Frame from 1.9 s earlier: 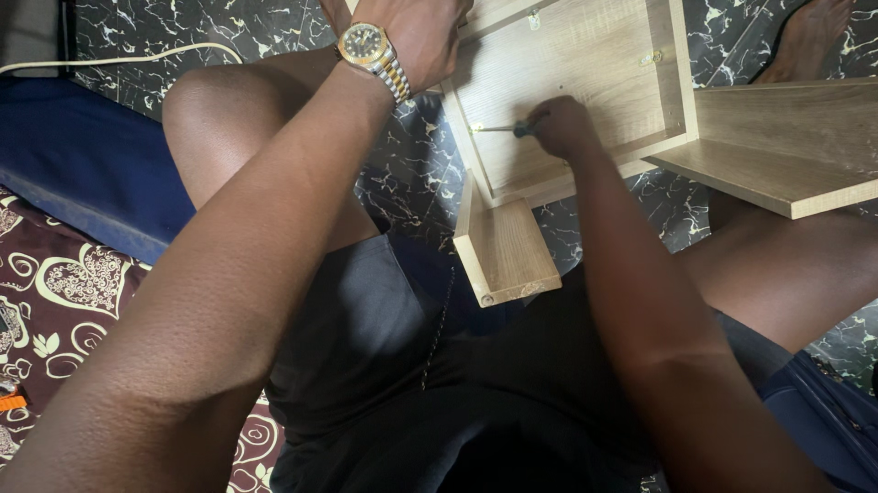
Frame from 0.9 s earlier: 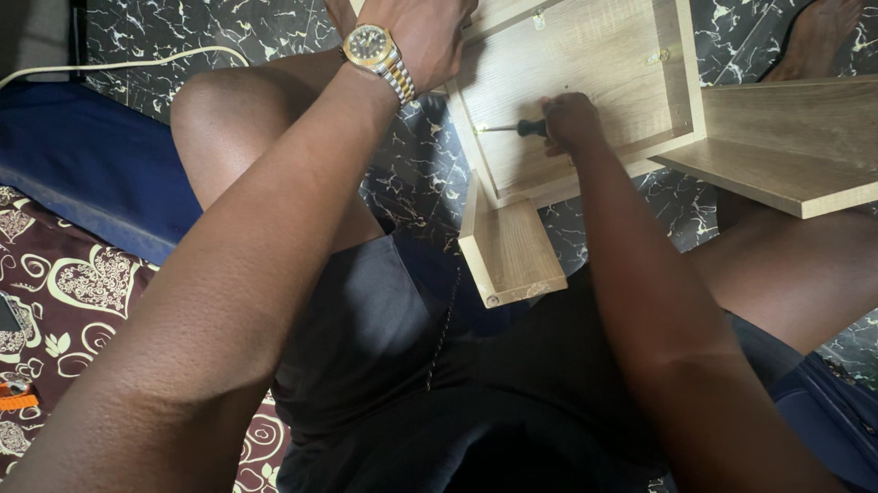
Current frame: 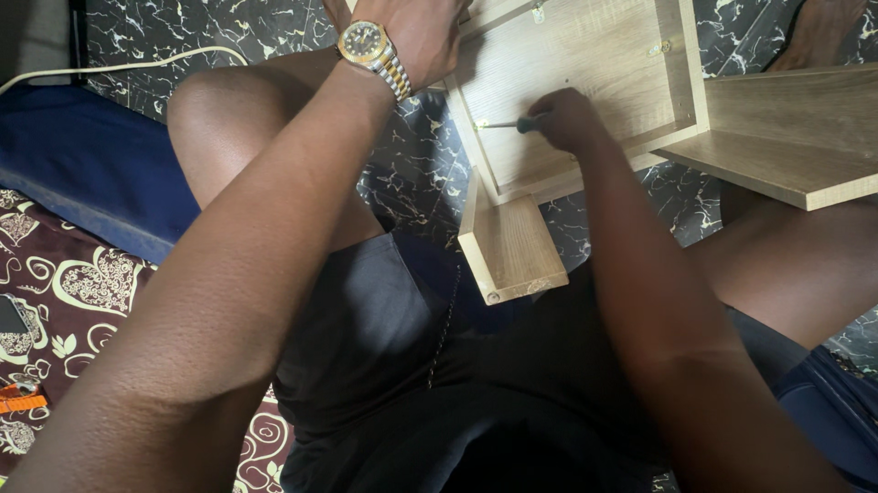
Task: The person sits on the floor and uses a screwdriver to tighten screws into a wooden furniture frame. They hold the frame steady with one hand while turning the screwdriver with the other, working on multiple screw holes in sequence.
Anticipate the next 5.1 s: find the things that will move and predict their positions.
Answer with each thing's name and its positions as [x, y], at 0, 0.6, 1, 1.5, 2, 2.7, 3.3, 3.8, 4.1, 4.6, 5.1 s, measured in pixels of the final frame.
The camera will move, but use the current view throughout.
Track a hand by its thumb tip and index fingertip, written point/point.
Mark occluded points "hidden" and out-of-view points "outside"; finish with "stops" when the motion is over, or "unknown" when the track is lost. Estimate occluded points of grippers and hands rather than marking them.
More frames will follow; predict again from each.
right hand: [539, 133]/[534, 118] [542, 100]/[541, 102] [537, 105]/[538, 108] [543, 108]/[547, 111] [535, 124]/[542, 110] [535, 126]/[542, 115] [534, 126]/[542, 116] [536, 126]/[542, 116] stops

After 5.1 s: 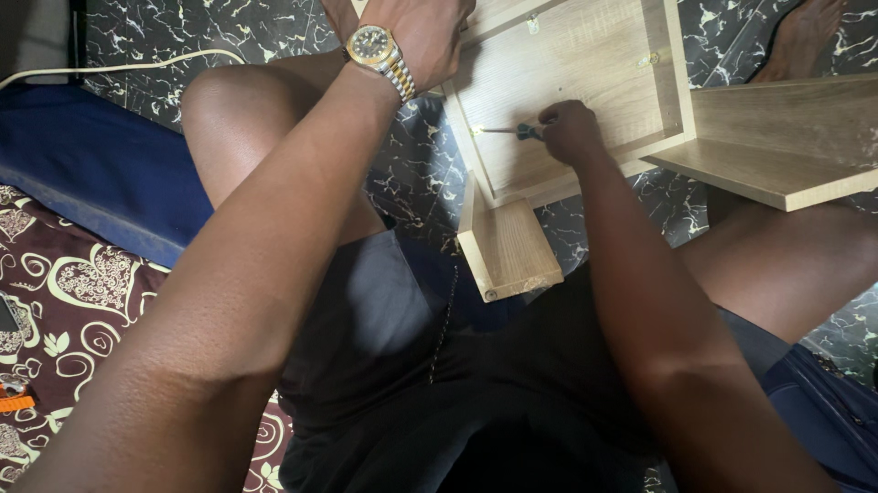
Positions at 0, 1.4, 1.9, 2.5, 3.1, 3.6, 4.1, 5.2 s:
green-handled screwdriver: [524, 131] [654, 303] [657, 334] [648, 330] [657, 241] [565, 10] outside outside
light wooden furniture frame with legs: [571, 90] [436, 50] stops
left hand: [451, 30]/[454, 19] [536, 157]/[520, 155] [537, 187]/[531, 219] [526, 192]/[518, 211] [493, 154]/[501, 172] [446, 39]/[450, 46] [466, 52]/[470, 51] [459, 75]/[458, 75]
right hand: [538, 129]/[543, 120] [713, 358]/[712, 318] [723, 396]/[723, 354] [712, 393]/[712, 349] [706, 345]/[667, 263] [566, 54]/[557, 47] [557, 10]/[575, 0] [554, 11]/outside

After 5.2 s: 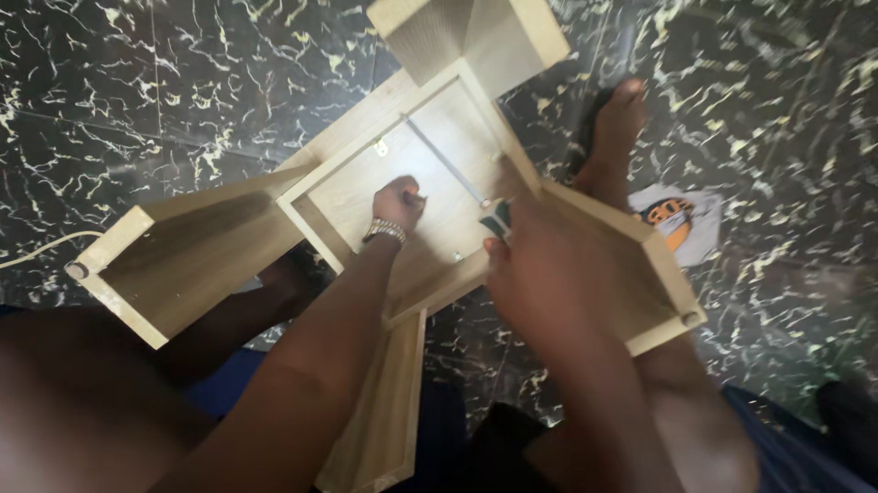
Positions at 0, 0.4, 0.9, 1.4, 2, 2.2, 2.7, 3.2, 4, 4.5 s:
green-handled screwdriver: [484, 208] [531, 232] [525, 486] outside outside outside outside outside outside outside
left hand: [416, 194]/[415, 193] [445, 251]/[449, 242] outside outside outside outside outside outside outside outside
right hand: [489, 242]/[513, 208] [523, 260]/[544, 242] outside/[488, 481] outside outside outside outside outside outside outside

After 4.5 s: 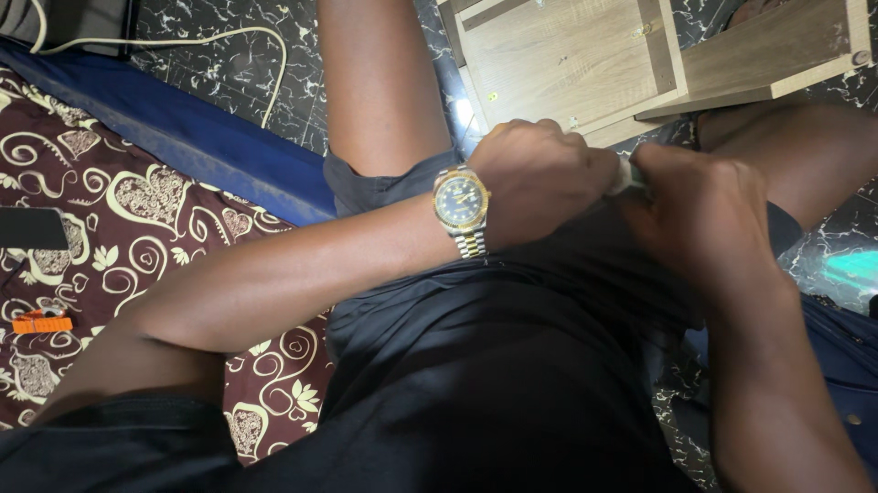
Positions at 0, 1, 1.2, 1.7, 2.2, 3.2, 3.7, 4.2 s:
green-handled screwdriver: [624, 175] [622, 220] [614, 233] [600, 205] [612, 225] [612, 192] [614, 74] [552, 123]
light wooden furniture frame with legs: [571, 59] [571, 59] [571, 59] [571, 59] [571, 59] [571, 59] [557, 55] [549, 53]
left hand: [587, 178]/[583, 169] [589, 221]/[594, 211] [581, 222]/[584, 211] [565, 203]/[573, 196] [574, 214]/[579, 214] [577, 165]/[596, 130] unknown
right hand: [616, 187]/[643, 183] [592, 244]/[590, 229] [577, 256]/[577, 249] [586, 221]/[605, 207] [594, 254]/[598, 245] [600, 226]/[591, 191] [590, 107]/[589, 92] [538, 148]/[542, 142]

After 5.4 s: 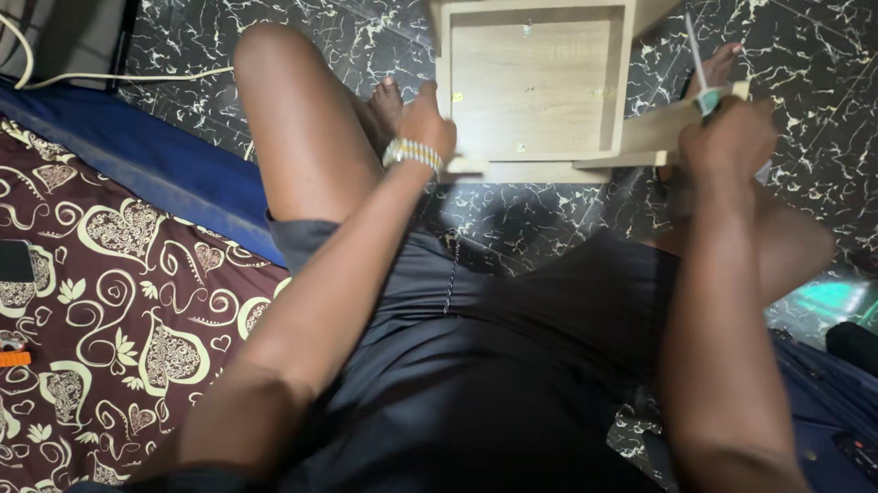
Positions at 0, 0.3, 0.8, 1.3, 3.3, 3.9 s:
green-handled screwdriver: [705, 93] [635, 158] [629, 151] [531, 159] [480, 101] [478, 105]
light wooden furniture frame with legs: [532, 85] [528, 85] [534, 89] [516, 72] [501, 35] hidden
left hand: [434, 119]/[431, 85] [405, 37]/outside [432, 90]/[362, 35] outside outside unknown
right hand: [706, 120]/[718, 111] [622, 188]/[647, 174] [623, 179]/[639, 163] [541, 188]/[549, 173] [479, 110]/[486, 112] [478, 113]/[479, 111]

